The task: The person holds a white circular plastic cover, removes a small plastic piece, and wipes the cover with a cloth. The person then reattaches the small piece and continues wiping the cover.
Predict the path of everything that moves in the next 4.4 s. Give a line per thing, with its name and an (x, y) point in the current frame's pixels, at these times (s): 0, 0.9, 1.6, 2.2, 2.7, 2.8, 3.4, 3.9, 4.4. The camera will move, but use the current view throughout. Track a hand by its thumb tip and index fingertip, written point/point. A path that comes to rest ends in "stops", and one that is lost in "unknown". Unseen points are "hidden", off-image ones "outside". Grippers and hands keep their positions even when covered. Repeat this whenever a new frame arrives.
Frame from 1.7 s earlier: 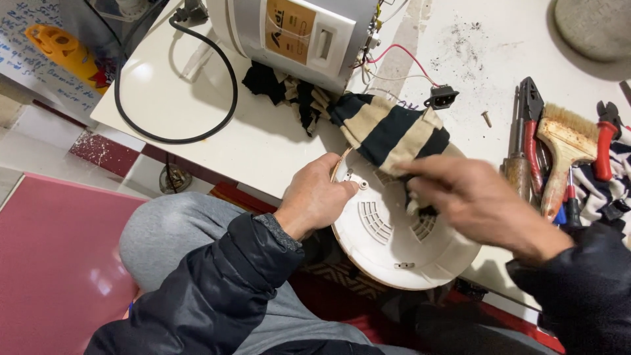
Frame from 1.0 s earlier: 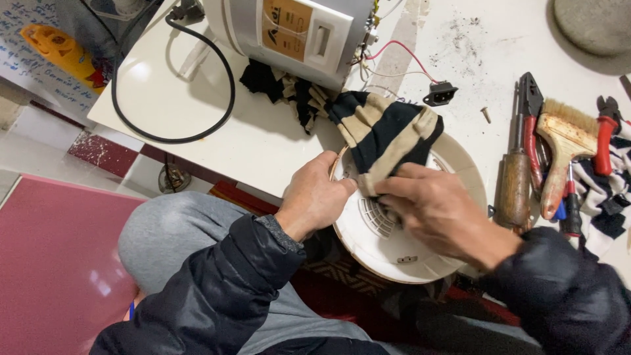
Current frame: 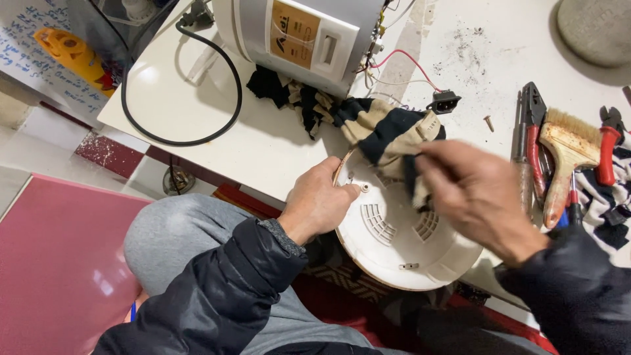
white round plastic cover: (407, 217) (391, 241) (434, 233) (472, 232) (432, 214) (432, 214) (427, 214) (431, 214) (432, 201)
black and beige striped cloth: (375, 132) (373, 115) stops
small white plastic screw-post piece: (366, 187) (341, 213) (375, 214) (421, 215) (398, 202) (398, 203) (393, 210) (393, 219) (394, 224)
left hand: (355, 187)/(351, 184) (334, 214)/(335, 197) (362, 210)/(370, 188) (395, 227)/(410, 206) (368, 198)/(320, 159) (358, 206)/(318, 165) (373, 217)/(389, 196) (372, 213)/(382, 187) (369, 225)/(386, 196)
right hand: (423, 164)/(410, 151) (465, 169)/(464, 135) (501, 219)/(471, 180) (517, 229)/(537, 204) (500, 240)/(508, 218) (504, 240)/(501, 220) (502, 251)/(486, 225) (492, 242)/(470, 233) (489, 255)/(470, 230)

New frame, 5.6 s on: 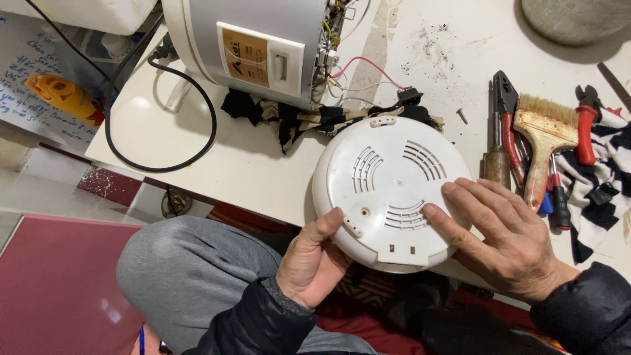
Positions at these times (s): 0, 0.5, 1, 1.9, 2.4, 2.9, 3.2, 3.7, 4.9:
white round plastic cover: (393, 192) (387, 195) (386, 193) (378, 189) (382, 191) (383, 190) (381, 189) (380, 189) (376, 197)
small white plastic screw-post piece: (365, 211) (359, 211) (357, 210) (349, 206) hidden hidden hidden hidden hidden
left hand: (339, 212)/(356, 186) (339, 211)/(353, 185) (335, 207)/(347, 187) (320, 199)/(336, 182) (318, 197)/(332, 181) (294, 188)/(343, 189) (303, 196)/(337, 190) (301, 197)/(332, 192) (351, 220)/(372, 185)
right hand: (453, 233)/(430, 207) (440, 241)/(420, 208) (429, 249)/(418, 204) (411, 255)/(410, 212) (414, 256)/(413, 214) (422, 256)/(418, 215) (418, 258)/(417, 216) (419, 257)/(415, 216) (429, 266)/(420, 230)

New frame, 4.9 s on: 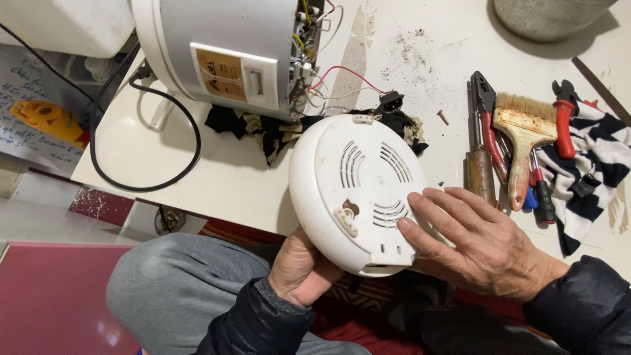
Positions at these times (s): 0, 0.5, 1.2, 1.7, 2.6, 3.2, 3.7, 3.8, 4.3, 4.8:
left hand: (335, 218)/(356, 183) (334, 216)/(339, 185) (337, 217)/(348, 187) (336, 217)/(347, 187) (336, 219)/(343, 184) (335, 216)/(347, 184) (340, 220)/(349, 185) (343, 220)/(352, 184) (315, 212)/(325, 182) (313, 207)/(324, 181)

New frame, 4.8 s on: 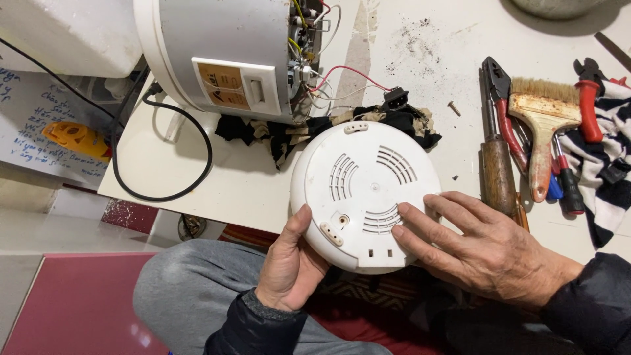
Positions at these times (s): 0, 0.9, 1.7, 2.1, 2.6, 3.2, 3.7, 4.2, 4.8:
white round plastic cover: (366, 196) (369, 195) (370, 196) (370, 197) (370, 196) (372, 192) (383, 183) (408, 182) (411, 191)
left hand: (308, 208)/(322, 181) (309, 209)/(329, 188) (308, 212)/(330, 196) (309, 214)/(333, 195) (306, 215)/(332, 189) (314, 219)/(337, 195) (376, 217)/(402, 210) (436, 172)/(439, 129) (375, 252)/(367, 228)
right hand: (419, 257)/(399, 230) (420, 256)/(402, 230) (421, 258)/(400, 230) (423, 258)/(403, 231) (420, 258)/(403, 229) (401, 273)/(401, 226) (423, 254)/(437, 192) (486, 174)/(457, 168) (473, 167)/(453, 136)

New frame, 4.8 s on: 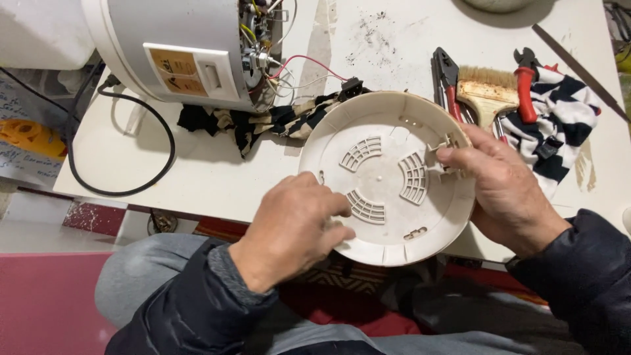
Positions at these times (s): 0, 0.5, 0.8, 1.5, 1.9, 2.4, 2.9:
white round plastic cover: (386, 178) (382, 194) (381, 193) (376, 201) (376, 201) (373, 204) (373, 206)
small white plastic screw-post piece: hidden hidden (372, 180) (381, 177) (379, 179) (360, 166) (369, 166)
left hand: (355, 238)/(347, 216) (351, 214)/(340, 228) (370, 169)/(379, 167) (377, 169)/(375, 153) (372, 172)/(371, 154) (367, 197)/(362, 177) (374, 218)/(372, 169)
right hand: (440, 153)/(422, 125) (432, 162)/(411, 144) (434, 161)/(425, 130) (382, 183)/(376, 172) (380, 187)/(372, 173) (385, 162)/(383, 157) (382, 164)/(377, 155)

